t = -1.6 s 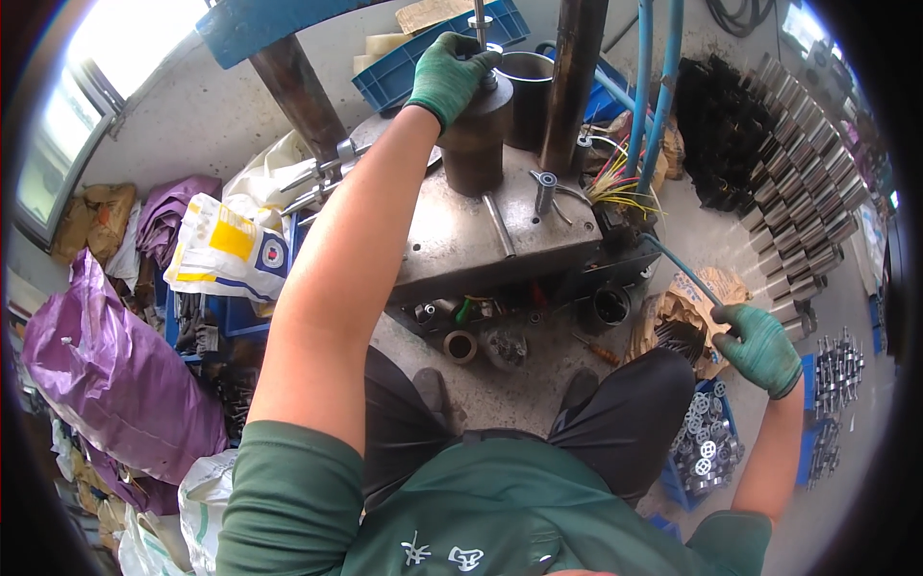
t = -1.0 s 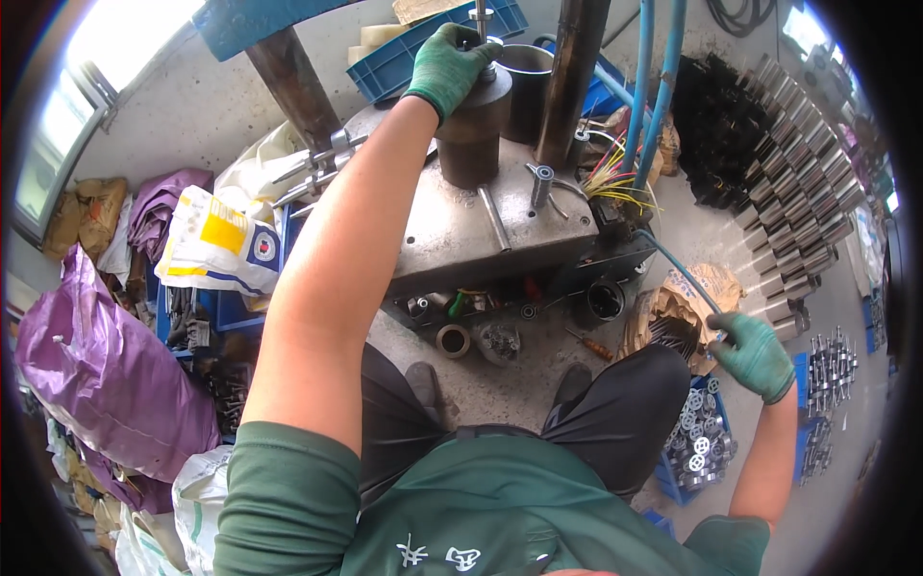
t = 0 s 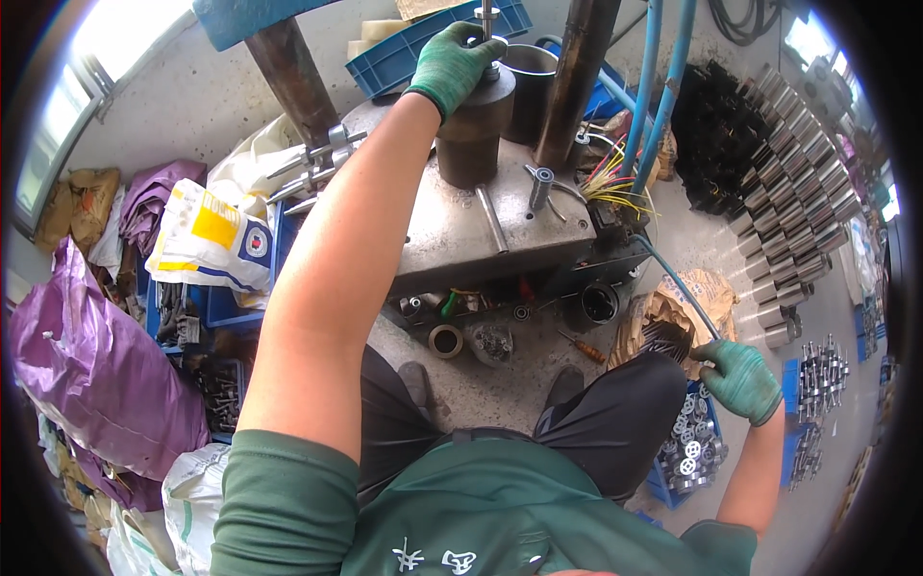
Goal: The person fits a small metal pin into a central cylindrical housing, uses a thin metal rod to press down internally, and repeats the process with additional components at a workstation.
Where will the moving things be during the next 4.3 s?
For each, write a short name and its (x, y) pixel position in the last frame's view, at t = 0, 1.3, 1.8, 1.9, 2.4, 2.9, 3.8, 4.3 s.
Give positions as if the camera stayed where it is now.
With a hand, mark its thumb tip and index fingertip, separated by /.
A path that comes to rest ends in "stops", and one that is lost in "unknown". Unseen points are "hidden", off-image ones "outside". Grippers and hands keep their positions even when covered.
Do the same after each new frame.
blue press lever with ball knob: (682, 287) (712, 245) (712, 211) (719, 222) (721, 302) stops
steel shaft with rotor: (486, 36) (486, 36) (486, 40) (504, 59) (579, 358) (676, 315) hidden hidden
steel shaft with rotor: hidden hidden hidden hidden hidden hidden (340, 171) (358, 239)
left hand: (507, 47)/(490, 36) (506, 48)/(488, 38) (506, 65)/(488, 36) (516, 83)/(500, 44) (551, 364)/(580, 329) (425, 224)/(418, 201) (306, 189)/(323, 167) (400, 218)/(400, 205)
right hand: (710, 370)/(702, 351) (767, 205)/(770, 188) (760, 137)/(764, 127) (768, 156)/(772, 143) (594, 373)/(617, 326) (683, 311)/(686, 306) (694, 481)/(694, 480) (638, 294)/(633, 279)

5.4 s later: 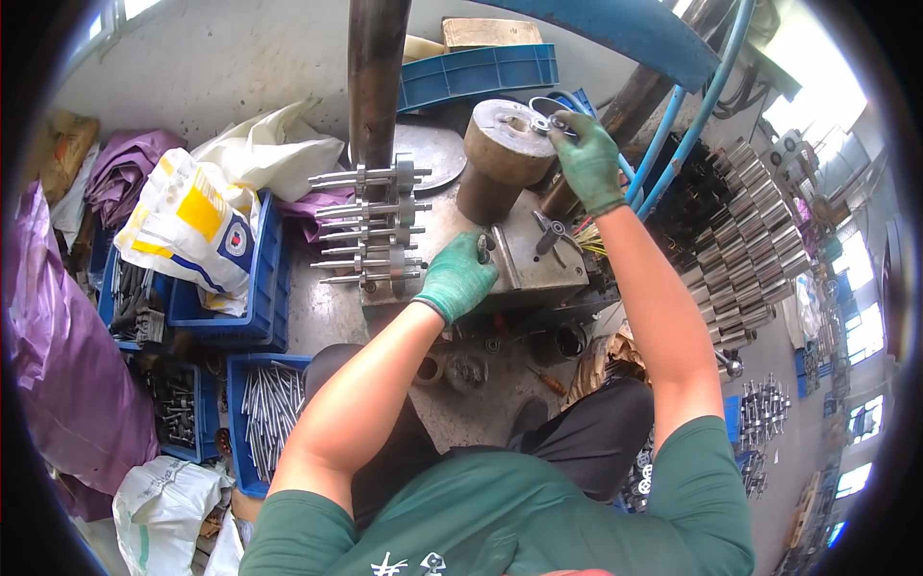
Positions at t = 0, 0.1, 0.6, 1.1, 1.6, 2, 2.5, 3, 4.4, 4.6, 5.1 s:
blue press lever with ball knob: (718, 360) (718, 360) (718, 360) (718, 360) (718, 360) (718, 360) (714, 324) (683, 318) (663, 332) (669, 326) (693, 289)
steel shaft with rotor: (483, 251) (489, 252) (485, 256) (458, 254) (529, 85) (524, 89) (530, 90) (541, 93) stops
left hand: (488, 264)/(484, 246) (492, 267)/(486, 249) (485, 268)/(475, 252) (468, 276)/(459, 252) (539, 110)/(537, 83) (534, 102)/(525, 77) (537, 106)/(533, 79) (552, 102)/(542, 91) (562, 104)/(548, 93) stops
right hand: (551, 131)/(555, 119) (543, 128)/(545, 115) (551, 139)/(558, 130) (546, 307)/(544, 299) (543, 327)/(524, 315) (540, 345)/(522, 327) (692, 347)/(688, 334) (696, 355)/(689, 339) (685, 392)/(675, 379) (706, 355)/(701, 340) (744, 259)/(747, 243)

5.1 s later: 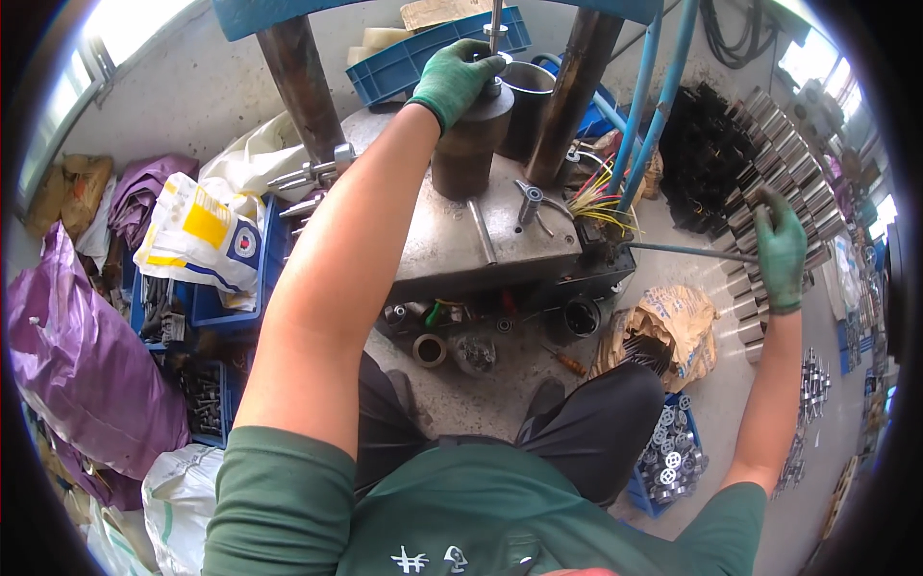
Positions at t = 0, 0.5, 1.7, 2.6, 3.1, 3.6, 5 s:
blue press lever with ball knob: (701, 252) (665, 297) (666, 298) (697, 230) (687, 285) (700, 296) (700, 296)
steel shaft with rotor: (493, 53) (494, 57) (497, 59) (496, 58) (527, 239) (543, 327) hidden
left hand: (511, 61)/(501, 56) (512, 63)/(501, 58) (513, 65)/(500, 61) (514, 80)/(500, 56) (525, 269)/(534, 223) (527, 344)/(543, 318) (293, 198)/(301, 190)
right hand: (760, 212)/(762, 192) (694, 374)/(687, 360) (702, 367)/(691, 351) (753, 155)/(758, 146) (735, 284)/(744, 263) (563, 308)/(563, 284) (637, 325)/(639, 313)

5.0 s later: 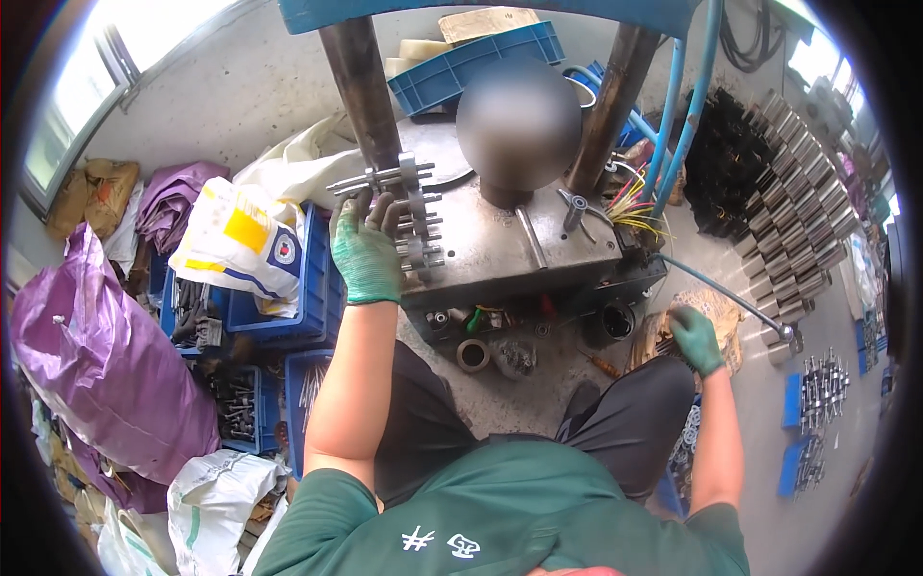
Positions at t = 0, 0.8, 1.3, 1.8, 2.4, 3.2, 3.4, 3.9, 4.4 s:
steel shaft with rotor: (372, 183) (500, 225) (508, 226) (522, 233) (507, 240) (514, 66) (522, 67) (528, 69) (537, 72)
small metal sleeve: hidden hidden (592, 178) (570, 141) (541, 97) (541, 97) (541, 97) (541, 97) hidden
left hand: (349, 203)/(354, 195) (492, 254)/(504, 235) (526, 234)/(518, 226) (523, 248)/(524, 233) (514, 270)/(504, 245) (529, 81)/(518, 59) (535, 78)/(524, 55) (544, 79)/(532, 52) (554, 83)/(542, 58)
right hand: (671, 325)/(672, 315) (579, 220)/(581, 202) (587, 188)/(590, 175) (566, 106)/(560, 96) (562, 127)/(568, 110) (559, 322)/(552, 306) (560, 329)/(554, 314) (576, 346)/(566, 323) (736, 337)/(734, 312)

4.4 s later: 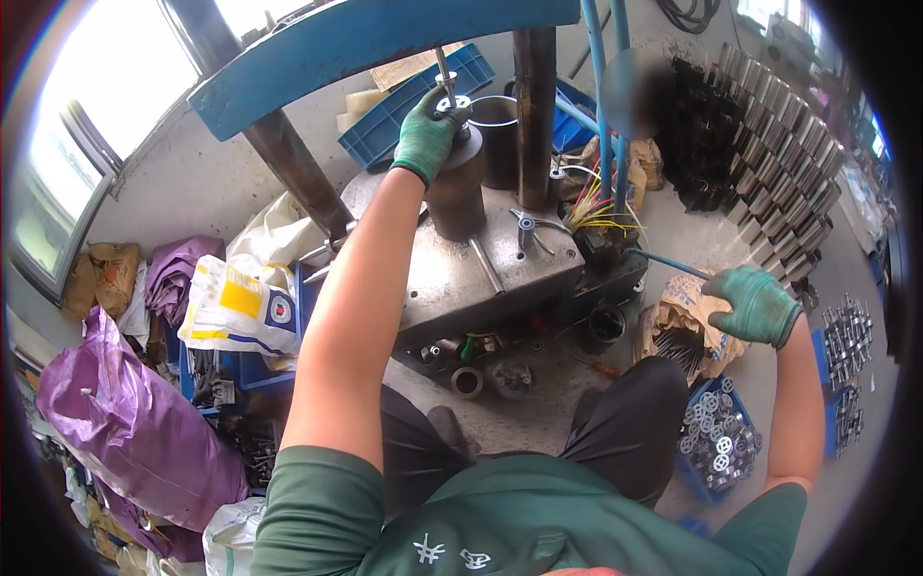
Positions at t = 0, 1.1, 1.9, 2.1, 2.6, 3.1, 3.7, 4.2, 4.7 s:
blue press lever with ball knob: (681, 266) (670, 292) (669, 285) (670, 289) (692, 252) (685, 207) (691, 281) stops
steel shaft with rotor: (453, 104) (453, 101) (450, 104) (453, 105) (452, 104) (455, 106) (547, 318) (622, 325) hidden
left hand: (470, 110)/(456, 87) (470, 110)/(455, 89) (464, 107)/(458, 98) (467, 107)/(461, 99) (468, 108)/(461, 101) (474, 120)/(458, 98) (552, 351)/(545, 305) (541, 373)/(550, 345) (502, 364)/(512, 333)
right hand: (715, 320)/(711, 293) (711, 369)/(703, 360) (713, 355)/(701, 343) (714, 363)/(702, 352) (732, 221)/(732, 201) (709, 122)/(713, 111) (663, 324)/(664, 294) (624, 316)/(624, 310) (726, 493)/(726, 497)

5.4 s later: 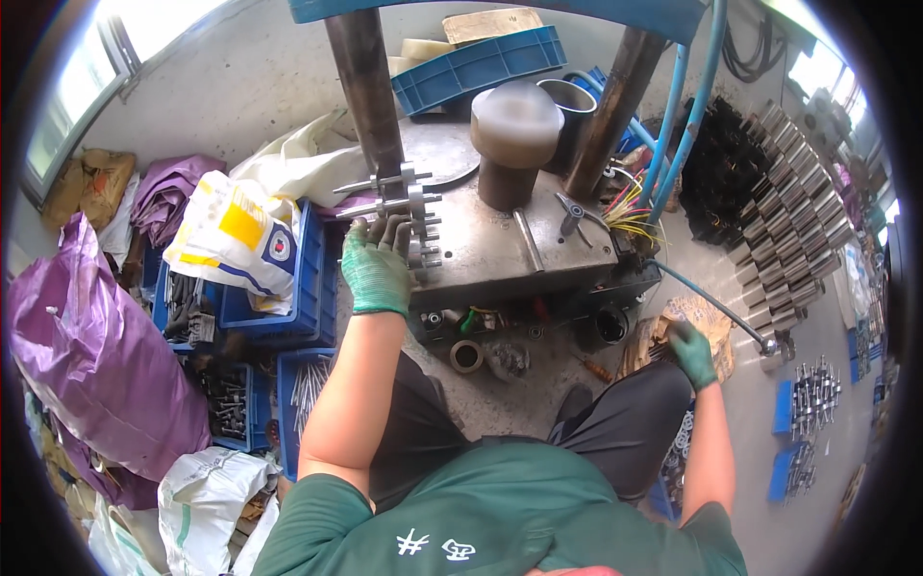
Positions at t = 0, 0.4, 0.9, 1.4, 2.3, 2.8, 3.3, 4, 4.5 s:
blue press lever with ball knob: (712, 300) (712, 300) (712, 300) (712, 300) (712, 300) (712, 300) (712, 300) (712, 300) (694, 309)
steel shaft with rotor: (378, 209) (384, 208) (516, 278) (505, 226) (511, 237) (513, 195) (531, 73) stops
small metal sleeve: hidden hidden hidden (584, 128) (546, 103) (546, 103) (546, 103) hidden hidden
left hand: (356, 219)/(367, 217) (367, 200)/(377, 200) (537, 279)/(541, 252) (508, 245)/(506, 231) (514, 262)/(506, 235) (529, 220)/(527, 177) (546, 82)/(536, 59) (554, 88)/(542, 61) (555, 91)/(543, 66)
right hand: (669, 340)/(672, 327) (589, 231)/(591, 210) (582, 226)/(585, 215) (580, 140)/(583, 127) (569, 134)/(576, 120) (571, 302)/(568, 287) (562, 313)/(558, 299) (698, 318)/(697, 288) (707, 389)/(702, 372)

